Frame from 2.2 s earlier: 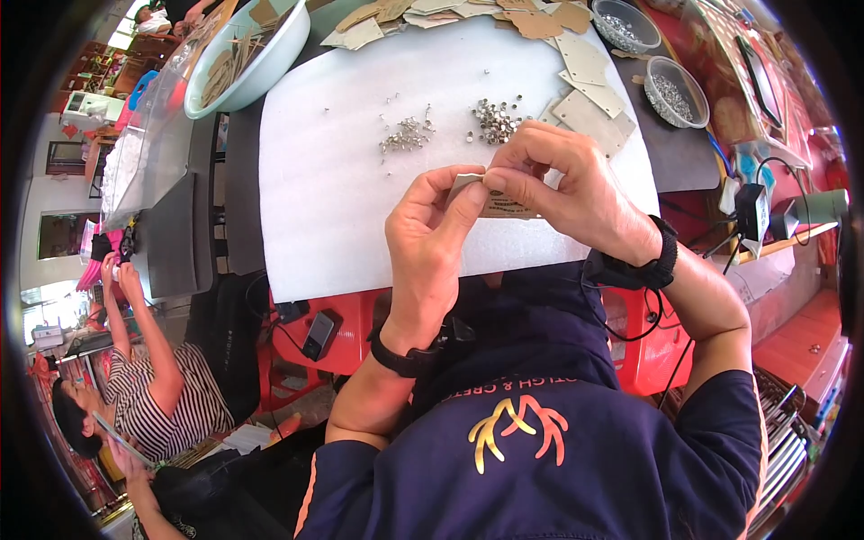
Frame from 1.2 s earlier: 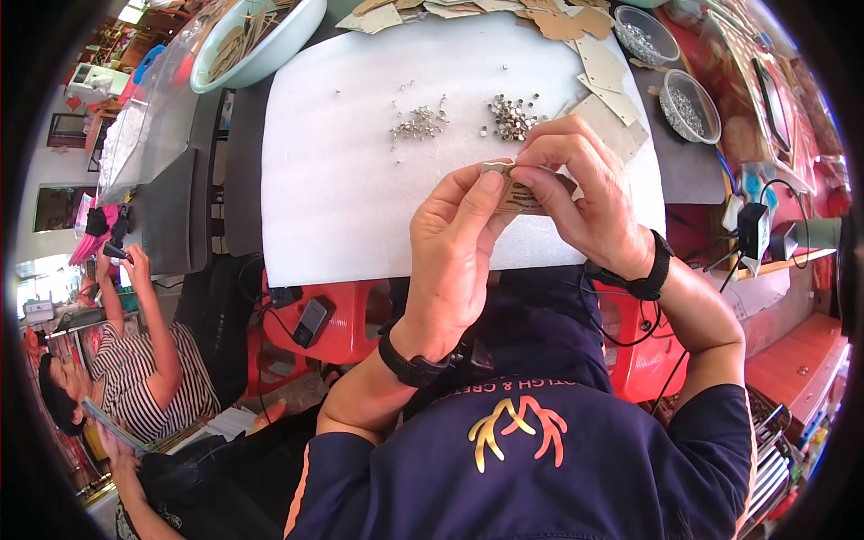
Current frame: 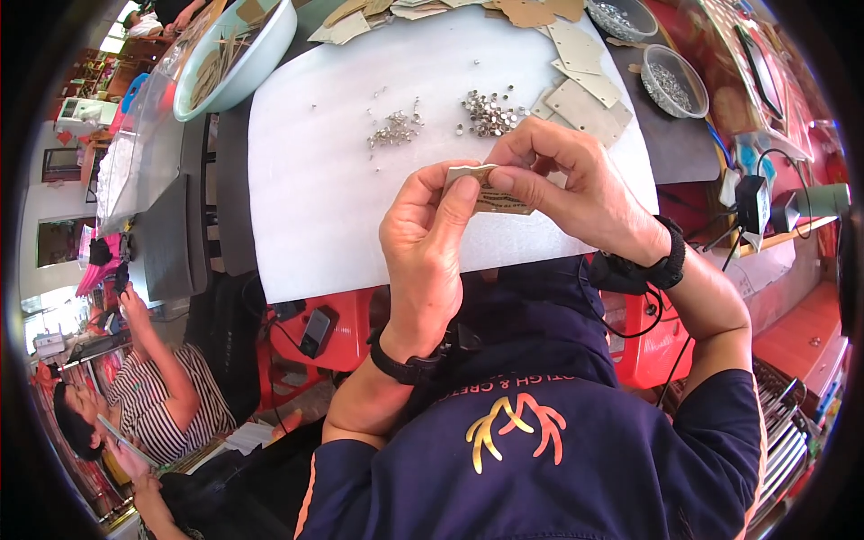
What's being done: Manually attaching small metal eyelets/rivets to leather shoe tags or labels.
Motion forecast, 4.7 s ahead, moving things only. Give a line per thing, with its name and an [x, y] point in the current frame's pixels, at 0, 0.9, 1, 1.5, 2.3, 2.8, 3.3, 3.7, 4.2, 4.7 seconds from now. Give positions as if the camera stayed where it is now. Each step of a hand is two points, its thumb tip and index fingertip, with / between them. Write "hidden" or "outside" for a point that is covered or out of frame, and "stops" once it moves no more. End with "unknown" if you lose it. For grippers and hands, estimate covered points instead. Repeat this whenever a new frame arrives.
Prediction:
brown printed leather tag with grey backing: [491, 192] [490, 267] [478, 279] [429, 269] [451, 205] [461, 204] [464, 200] [465, 196] [474, 205] [447, 184]
small silver rivet cap: hidden [478, 175] [478, 175] [478, 175] [458, 180] [453, 182] [459, 176] [447, 171] [431, 164] [416, 159]
left hand: [466, 179]/[471, 165] [466, 246]/[469, 233] [456, 261]/[457, 248] [396, 254]/[398, 244] [432, 190]/[430, 183] [444, 188]/[442, 183] [450, 186]/[447, 184] [451, 192]/[446, 187] [463, 204]/[449, 197] [402, 175]/[401, 164]
right hand: [499, 176]/[500, 165] [491, 238]/[489, 236] [485, 259]/[483, 252] [502, 170]/[504, 165] [475, 182]/[478, 172] [475, 188]/[476, 177] [482, 184]/[480, 170] [483, 191]/[469, 165] [487, 192]/[491, 178] [492, 176]/[495, 184]

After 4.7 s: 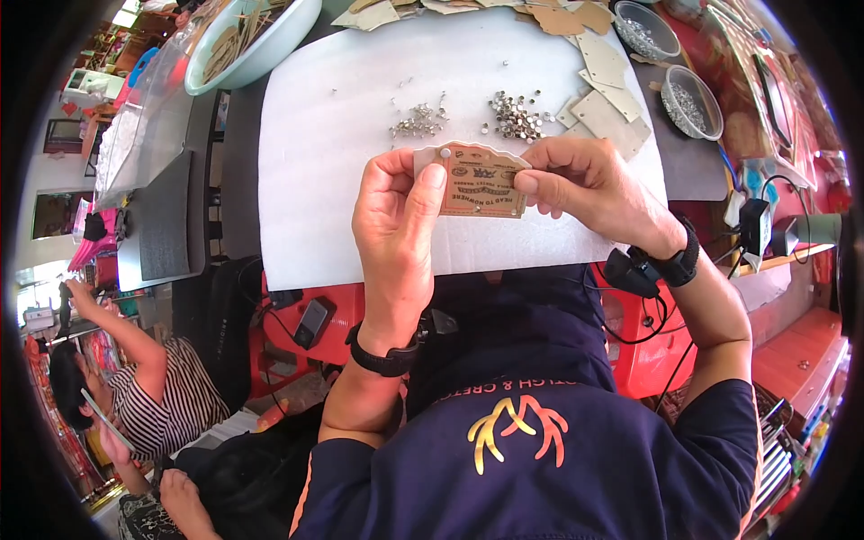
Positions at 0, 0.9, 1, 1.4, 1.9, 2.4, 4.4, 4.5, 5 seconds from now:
brown printed leather tag with grey backing: [474, 181] [434, 230] [425, 242] [375, 257] [381, 235] [448, 215] [461, 215] stops
small silver rivet cap: [444, 153] [405, 207] [396, 222] [347, 242] [352, 216] [420, 186] [448, 188] stops
left hand: [431, 167]/[428, 156] [433, 219]/[437, 201] [423, 231]/[427, 215] [370, 250]/[372, 232] [374, 225]/[378, 206] [450, 209]/[444, 187] [474, 209]/[468, 193] stops
right hand: [520, 177]/[518, 185] [481, 222]/[481, 230] [471, 232]/[475, 239] [416, 151]/[419, 149] [410, 154]/[415, 148] [481, 187]/[473, 195] [503, 204]/[485, 201] [502, 205]/[485, 200] [498, 203]/[484, 194]

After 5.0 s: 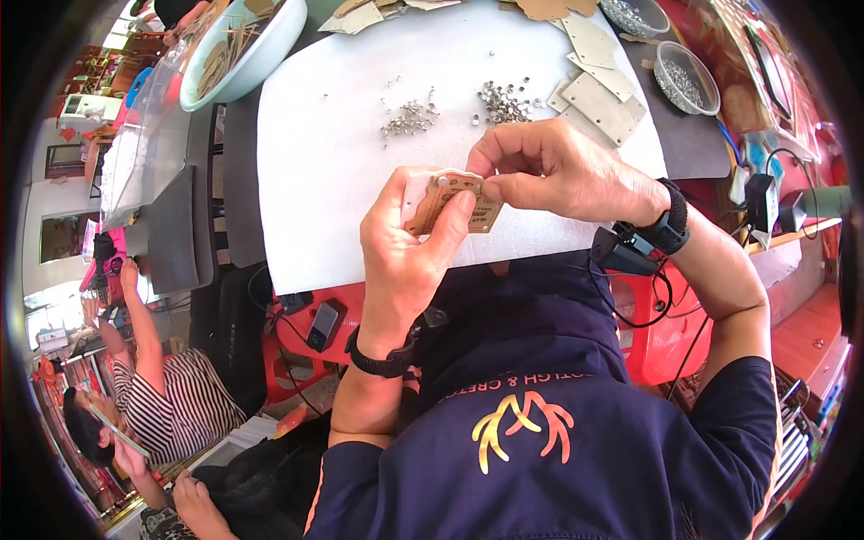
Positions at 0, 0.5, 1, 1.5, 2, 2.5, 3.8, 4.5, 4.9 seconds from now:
brown printed leather tag with grey backing: [454, 202] [461, 200] [467, 207] [453, 196] [454, 193] [448, 190] [321, 155] [321, 152] [322, 173]
small silver rivet cap: [443, 182] [443, 174] [452, 180] [438, 170] [439, 169] [421, 162] hidden hidden [299, 139]
left hand: [467, 196]/[456, 183] [469, 192]/[461, 176] [477, 202]/[467, 184] [465, 188]/[454, 173] [464, 185]/[454, 171] [448, 182]/[445, 160] [334, 152]/[329, 128] [327, 147]/[326, 122] [321, 161]/[325, 133]
right hand: [491, 194]/[478, 185] [492, 164]/[478, 183] [495, 176]/[488, 193] [490, 184]/[476, 178] [484, 182]/[478, 173] [484, 175]/[477, 174] [463, 73]/[469, 63] [467, 74]/[467, 60] [415, 131]/[424, 123]

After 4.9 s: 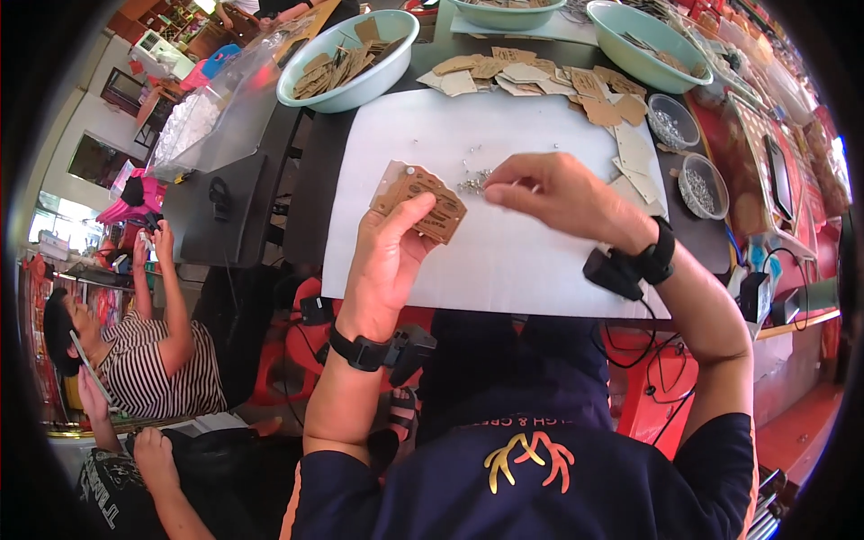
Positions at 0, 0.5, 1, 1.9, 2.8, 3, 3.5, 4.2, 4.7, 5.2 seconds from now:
brown printed leather tag with grey backing: [420, 202] [461, 219] [476, 226] [468, 260] [490, 257] [492, 256] [497, 236] [513, 221] stops
small silver rivet cap: [410, 170] [455, 182] [472, 194] [479, 246] [497, 238] [499, 237] [500, 207] [524, 202] stops
small silver rivet cap: hidden hidden hidden hidden hidden hidden [578, 206] [547, 225] stops
left hand: [425, 193]/[429, 173] [471, 214]/[475, 189] [484, 229]/[489, 202] [485, 266]/[491, 245] [502, 262]/[506, 244] [505, 261]/[509, 243] [511, 231]/[510, 216] [532, 223]/[536, 205] [534, 225]/[535, 208] [535, 229]/[536, 212]
right hand: [498, 194]/[502, 190] [516, 225]/[504, 246] [529, 237]/[517, 252] [508, 274]/[505, 278] [595, 212]/[598, 211] [593, 213]/[597, 213] [590, 208]/[593, 210] [556, 233]/[561, 229] stops

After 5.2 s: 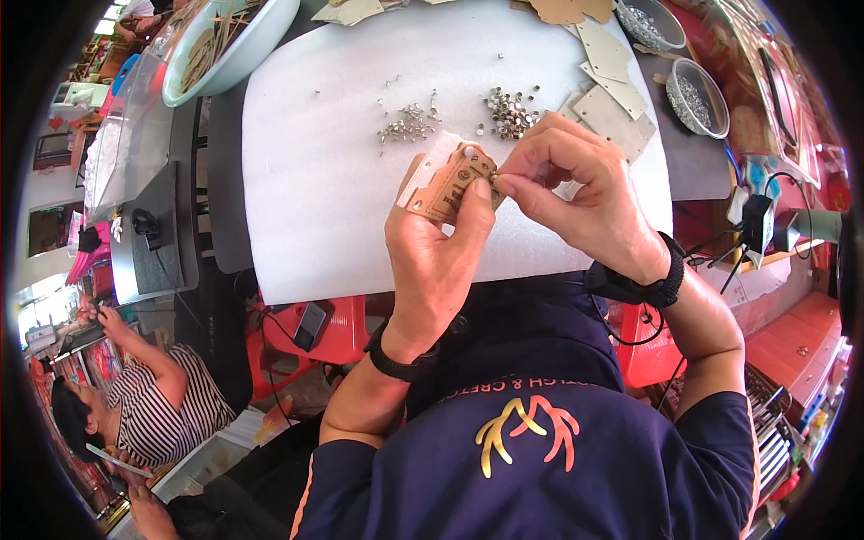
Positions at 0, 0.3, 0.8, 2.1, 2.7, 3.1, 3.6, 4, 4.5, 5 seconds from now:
brown printed leather tag with grey backing: [452, 181] [453, 181] [455, 180] [432, 174] [351, 222] [363, 214] [365, 196] [377, 163] [394, 151] [414, 146]
small silver rivet cap: [468, 151] [471, 152] [477, 154] [425, 130] [331, 194] [346, 185] [346, 169] [352, 127] [365, 116] [386, 105]
small silver rivet cap: [494, 175] [494, 175] hidden [464, 153] [368, 201] [382, 195] [385, 177] [397, 136] [415, 124] [430, 117]
left hand: [482, 183]/[480, 156] [482, 184]/[480, 157] [483, 186]/[481, 160] [461, 184]/[456, 155] [381, 235]/[367, 197] [395, 230]/[378, 191] [398, 213]/[382, 173] [414, 173]/[403, 142] [435, 169]/[424, 137] [444, 159]/[452, 140]
right hand: [508, 185]/[514, 174] [506, 183]/[514, 175] [503, 184]/[501, 168] [496, 184]/[497, 204] [506, 102]/[509, 96] [450, 82]/[454, 81] [452, 87]/[459, 85] [470, 140]/[458, 135] [492, 142]/[469, 148] [483, 152]/[468, 161]

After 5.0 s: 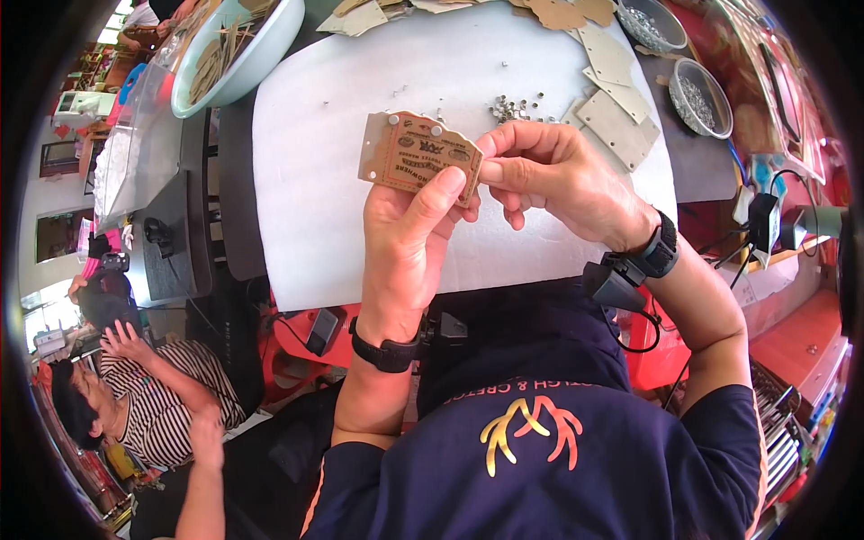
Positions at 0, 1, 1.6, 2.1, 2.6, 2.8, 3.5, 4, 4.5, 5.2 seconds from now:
brown printed leather tag with grey backing: [421, 158] [445, 155] [444, 156] [432, 153] [431, 158] [432, 158] [412, 201] [402, 201] [402, 200] [403, 193]
small silver rivet cap: [393, 119] [422, 117] [421, 118] [405, 118] [403, 125] [406, 125] [395, 176] [381, 177] [384, 176] [387, 169]
small silver rivet cap: [436, 130] [462, 133] [463, 134] [452, 131] [452, 136] [454, 136] [434, 189] [421, 188] [423, 186] [426, 181]
left hand: [451, 171]/[458, 151] [473, 176]/[479, 153] [475, 174]/[478, 155] [465, 169]/[467, 144] [466, 176]/[462, 146] [467, 170]/[463, 143] [448, 218]/[426, 177] [435, 217]/[418, 179] [434, 215]/[416, 178] [436, 210]/[419, 172]
right hand: [489, 163]/[474, 171] [505, 166]/[493, 171] [508, 160]/[494, 180] [500, 152]/[486, 171] [501, 160]/[490, 182] [502, 157]/[490, 180] [474, 205]/[487, 203] [561, 70]/[564, 67] [512, 58]/[513, 58] [538, 62]/[537, 55]

